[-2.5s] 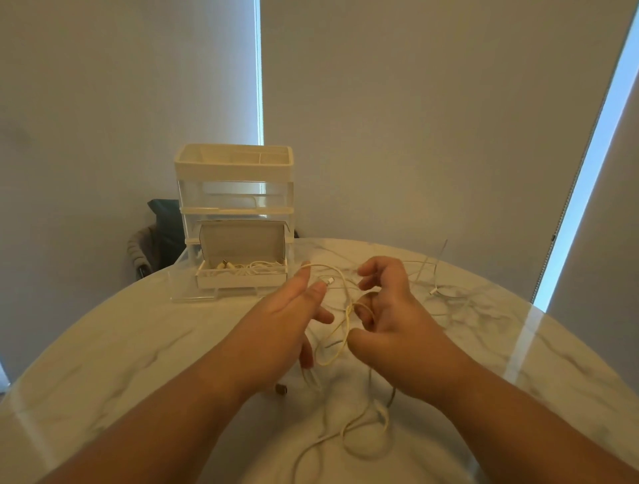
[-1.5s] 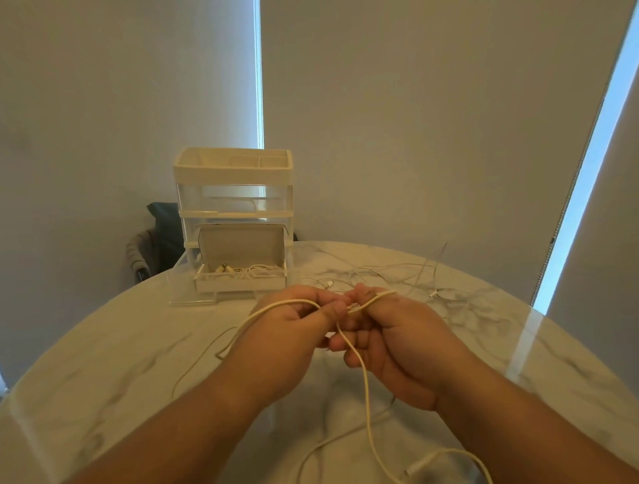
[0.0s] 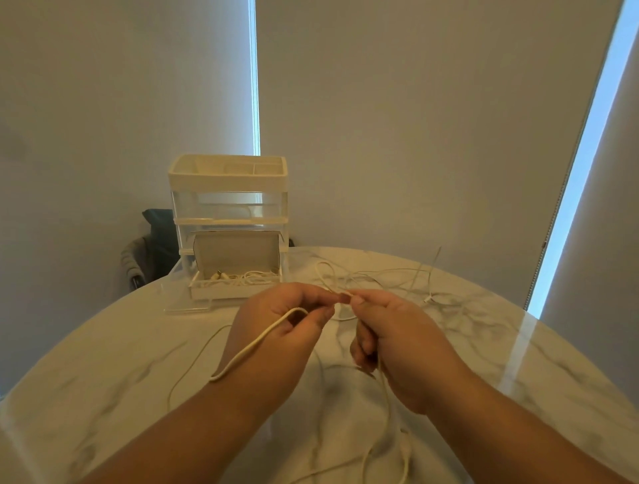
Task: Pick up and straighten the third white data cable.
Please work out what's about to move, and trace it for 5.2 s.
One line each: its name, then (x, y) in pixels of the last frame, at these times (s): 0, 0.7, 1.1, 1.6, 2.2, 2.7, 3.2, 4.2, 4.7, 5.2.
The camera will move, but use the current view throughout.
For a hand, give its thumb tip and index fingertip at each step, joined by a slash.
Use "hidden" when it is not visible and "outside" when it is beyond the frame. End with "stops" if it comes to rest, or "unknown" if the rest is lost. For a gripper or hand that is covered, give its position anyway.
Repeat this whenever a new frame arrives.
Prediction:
white USB data cable: (334, 309) (329, 301) (334, 310) (357, 335) (343, 322) (331, 322) (346, 335) (323, 329) (335, 304) (336, 347)
left hand: (330, 304)/(340, 297) (277, 283)/(301, 271) (289, 277)/(298, 263) (348, 331)/(353, 340) (295, 297)/(296, 311) (287, 295)/(291, 309) (293, 308)/(291, 321) (286, 289)/(302, 283) (295, 293)/(306, 274) (291, 326)/(309, 330)
right hand: (355, 296)/(335, 296) (378, 275)/(340, 262) (369, 294)/(353, 288) (392, 267)/(373, 261) (394, 284)/(388, 276) (343, 338)/(349, 345) (443, 255)/(423, 255) (334, 347)/(330, 368) (384, 296)/(370, 315) (357, 323)/(364, 344)

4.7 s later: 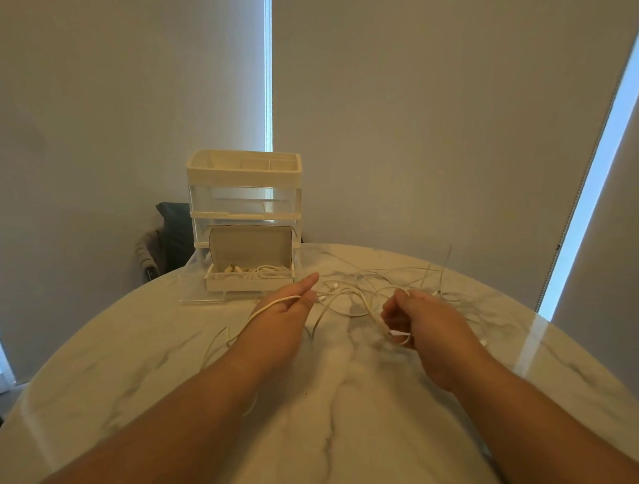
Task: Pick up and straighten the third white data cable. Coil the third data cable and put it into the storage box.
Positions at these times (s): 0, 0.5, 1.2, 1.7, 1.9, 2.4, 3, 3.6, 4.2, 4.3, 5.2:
white USB data cable: (349, 299) (350, 341) (338, 318) (319, 320) (335, 320) (357, 324) (332, 317) (345, 336) (376, 331) (378, 328) (361, 335)
left hand: (310, 287)/(321, 269) (306, 319)/(324, 324) (310, 285)/(332, 296) (351, 342)/(363, 341) (360, 331)/(366, 341) (339, 338)/(341, 333) (287, 294)/(295, 320) (337, 320)/(365, 319) (340, 342)/(347, 365) (343, 334)/(345, 361) (339, 316)/(373, 316)
right hand: (397, 293)/(383, 311) (370, 319)/(378, 339) (383, 336)/(384, 325) (326, 324)/(314, 312) (350, 311)/(338, 314) (376, 292)/(369, 299) (397, 293)/(389, 302) (355, 303)/(354, 268) (391, 275)/(384, 290) (398, 269)/(388, 292) (381, 285)/(366, 289)

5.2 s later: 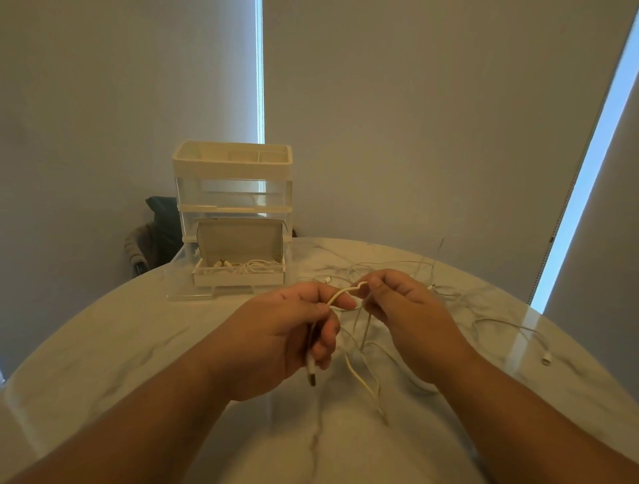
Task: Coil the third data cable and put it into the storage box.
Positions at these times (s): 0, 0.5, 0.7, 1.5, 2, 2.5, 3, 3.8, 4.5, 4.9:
white USB data cable: (349, 329) (344, 337) (347, 347) (364, 375) (367, 380) (360, 379) (320, 338) (330, 353) (307, 347) (308, 357)
left hand: (326, 310)/(360, 310) (344, 324)/(358, 313) (347, 319)/(356, 313) (329, 321)/(349, 332) (328, 343)/(349, 351) (333, 306)/(357, 324) (302, 282)/(328, 270) (316, 297)/(349, 301) (292, 310)/(311, 277) (295, 334)/(319, 291)
right hand: (371, 278)/(356, 283) (356, 280)/(341, 297) (348, 286)/(342, 297) (361, 296)/(351, 301) (357, 299)/(350, 308) (342, 294)/(335, 316) (322, 310)/(312, 341) (334, 309)/(326, 326) (307, 353)/(289, 364) (309, 367)/(278, 368)

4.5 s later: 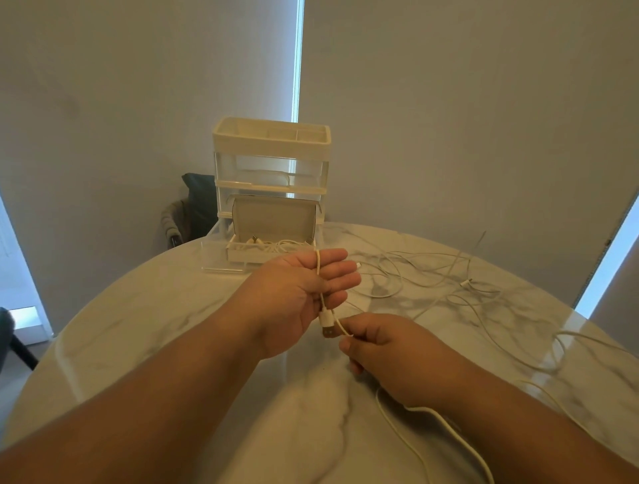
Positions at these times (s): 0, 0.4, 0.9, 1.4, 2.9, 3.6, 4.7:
white USB data cable: (341, 327) (341, 337) (346, 341) (361, 334) (377, 334) (367, 318) (367, 310)
left hand: (328, 289)/(349, 258) (329, 314)/(356, 273) (325, 311)/(366, 278) (320, 297)/(363, 265) (360, 325)/(378, 339) (355, 289)/(361, 322) (350, 246)/(353, 260)
right hand: (341, 334)/(323, 343) (342, 347)/(311, 346) (340, 348)/(324, 348) (362, 301)/(345, 305) (374, 302)/(362, 317) (374, 294)/(362, 303) (365, 297)/(370, 322)

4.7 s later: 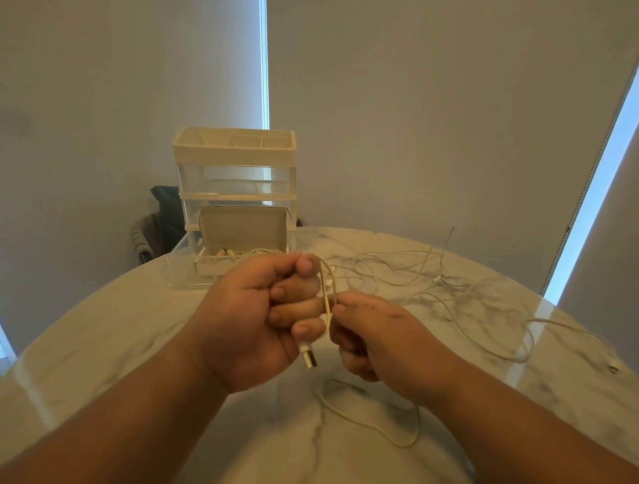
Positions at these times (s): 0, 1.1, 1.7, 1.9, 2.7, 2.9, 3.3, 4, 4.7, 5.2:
white USB data cable: (327, 319) (296, 307) (324, 302) (330, 310) (334, 303) (316, 325) (314, 316) (318, 303) (292, 289) (298, 288)
left hand: (307, 255)/(307, 270) (295, 273)/(308, 259) (327, 309)/(359, 296) (324, 330)/(346, 333) (323, 303)/(317, 334) (328, 297)/(327, 328) (319, 274)/(349, 280) (306, 258)/(341, 259) (289, 262)/(311, 246) (298, 279)/(317, 245)
right hand: (329, 305)/(330, 331) (308, 342)/(329, 361) (327, 314)/(323, 339) (326, 321)/(330, 348) (354, 307)/(353, 287) (345, 293)/(339, 293) (333, 291)/(318, 309) (336, 310)/(323, 331) (306, 339)/(310, 368) (317, 325)/(307, 332)

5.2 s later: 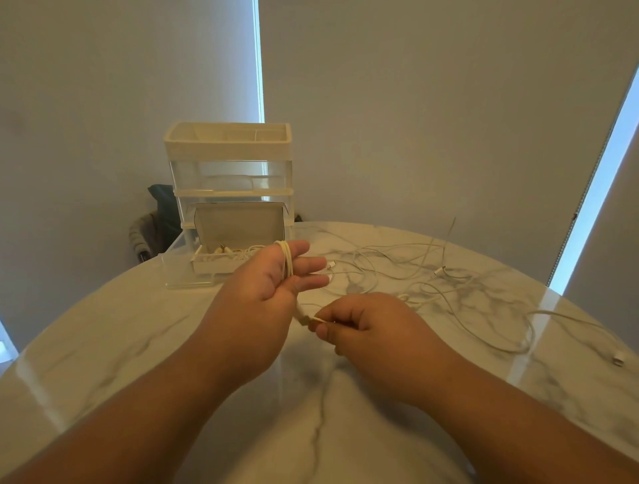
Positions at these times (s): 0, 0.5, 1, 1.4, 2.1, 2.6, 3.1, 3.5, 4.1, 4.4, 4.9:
white USB data cable: (294, 284) (324, 318) (335, 315) (318, 321) (292, 292) (286, 290) (317, 292) (327, 325) (330, 305) (314, 318) (305, 296)
left hand: (294, 275)/(313, 239) (323, 335)/(331, 338) (336, 308)/(328, 346) (330, 281)/(311, 321) (291, 252)/(320, 246) (292, 258)/(302, 244) (321, 293)/(341, 301) (341, 326)/(332, 345) (319, 294)/(316, 337) (314, 286)/(307, 321) (286, 246)/(298, 260)
right hand: (314, 322)/(305, 330) (323, 325)/(320, 334) (343, 297)/(350, 304) (345, 286)/(352, 308) (314, 338)/(291, 333) (321, 345)/(301, 346) (324, 319)/(305, 333) (332, 320)/(330, 322) (359, 293)/(352, 298) (349, 294)/(348, 302) (331, 349)/(304, 349)

